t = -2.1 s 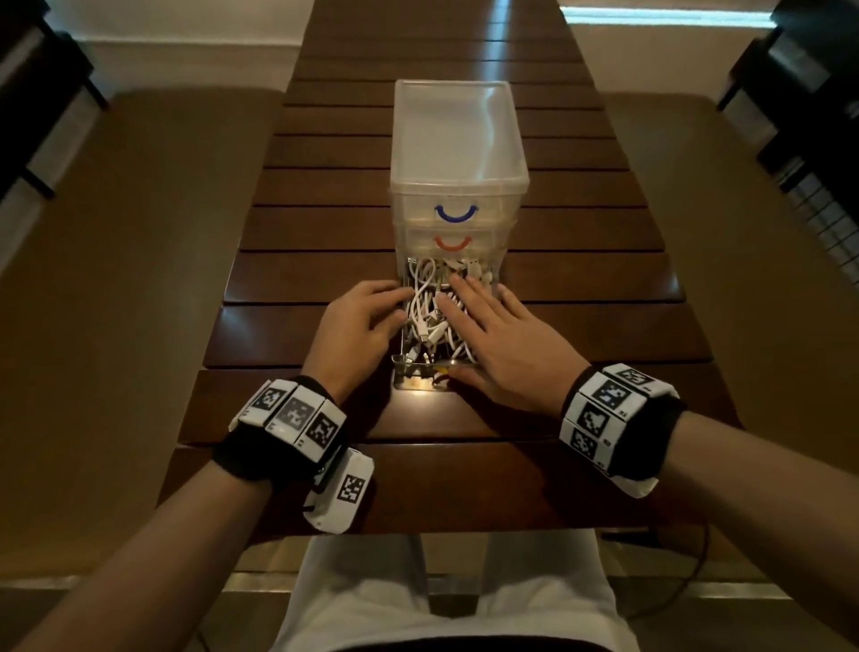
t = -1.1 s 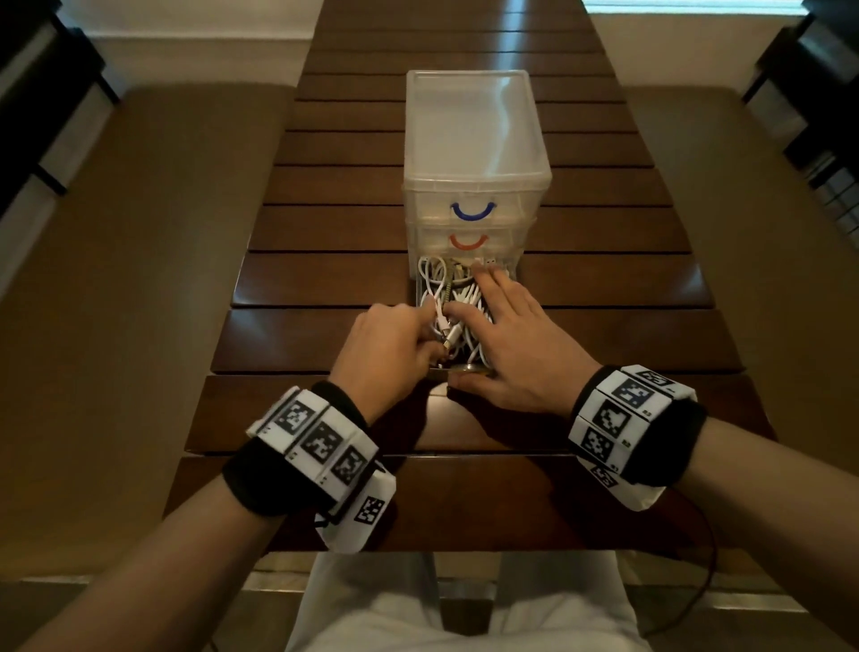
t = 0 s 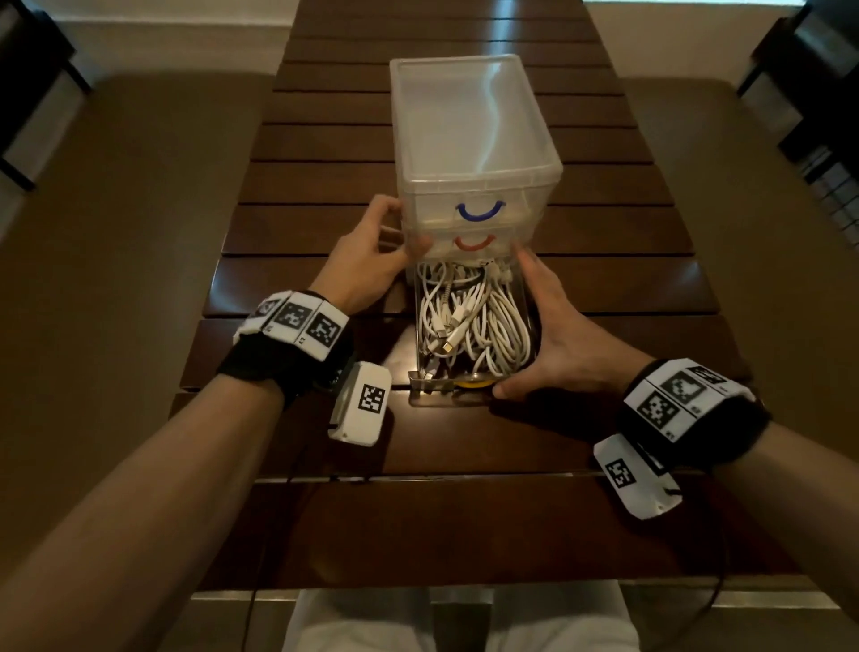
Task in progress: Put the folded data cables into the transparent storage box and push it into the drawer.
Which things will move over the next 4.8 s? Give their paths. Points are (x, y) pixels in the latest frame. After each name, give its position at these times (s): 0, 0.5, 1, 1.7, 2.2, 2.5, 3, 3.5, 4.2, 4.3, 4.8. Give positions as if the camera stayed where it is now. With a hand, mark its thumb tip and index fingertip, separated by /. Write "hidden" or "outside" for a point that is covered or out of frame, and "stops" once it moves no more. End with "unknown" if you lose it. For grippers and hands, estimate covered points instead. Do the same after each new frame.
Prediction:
translucent plastic drawer cabinet: (472, 164) (459, 163) (446, 162) (446, 181) stops
clear drawer with yellow handle: (471, 333) (471, 331) (478, 334) (450, 356) (447, 353) (445, 345) (453, 345) (448, 346) (447, 331) (447, 329) (439, 318)
bunch of folded white data cables: (471, 319) (470, 316) (465, 316) (439, 338) (435, 334) (435, 326) (441, 323) (437, 326) (439, 314) (440, 313) (427, 305)
left hand: (437, 235)/(417, 213) (422, 236)/(411, 212) (436, 252)/(415, 224) (456, 262)/(468, 144) (435, 251)/(467, 155) (433, 246)/(462, 149) stops
right hand: (494, 395)/(513, 240) (496, 385)/(479, 275) (484, 382)/(440, 304) (446, 405)/(413, 326) (441, 402)/(412, 327) (438, 394)/(409, 321) (452, 383)/(418, 309) (441, 393)/(421, 308) (465, 369)/(415, 323) (459, 370)/(414, 324) (453, 344)/(411, 309)

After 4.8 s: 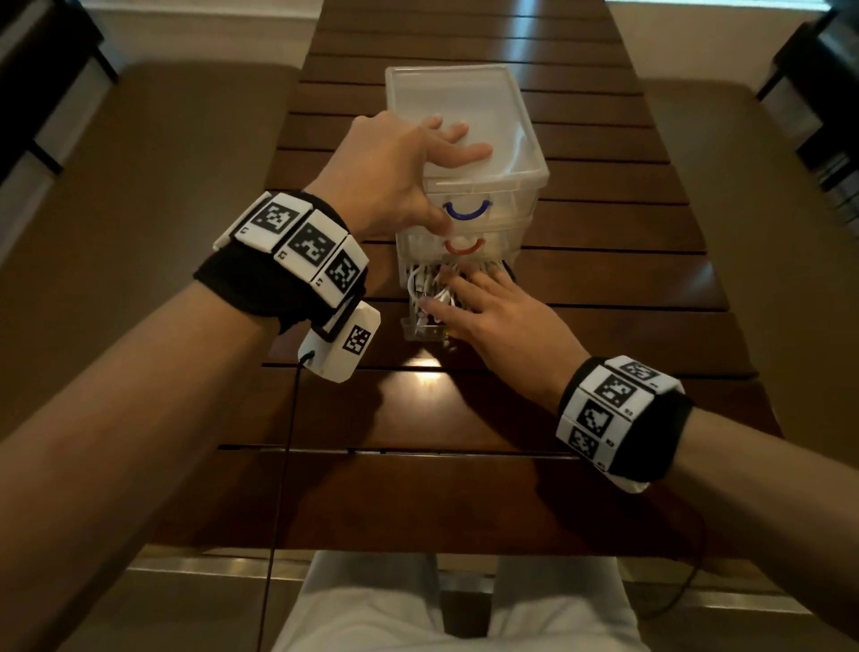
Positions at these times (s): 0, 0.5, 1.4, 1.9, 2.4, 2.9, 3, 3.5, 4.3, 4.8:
translucent plastic drawer cabinet: (464, 172) (463, 172) (459, 166) (456, 172) (459, 179) (460, 183) (461, 184) (461, 191) stops
left hand: (455, 229)/(481, 139) (454, 229)/(480, 141) (450, 223)/(478, 132) (427, 330)/(400, 221) (433, 303)/(420, 250) (435, 291)/(420, 253) (427, 287)/(419, 254) (427, 280)/(417, 255) (418, 307)/(408, 255) (441, 288)/(410, 254)
right hand: (469, 329)/(429, 294) (471, 329)/(438, 281) (478, 302)/(485, 280) (469, 315)/(496, 209) (464, 300)/(507, 220) (437, 279)/(502, 220) (440, 278)/(504, 221) (439, 282)/(499, 232) (482, 306)/(506, 248) (467, 288)/(507, 245)

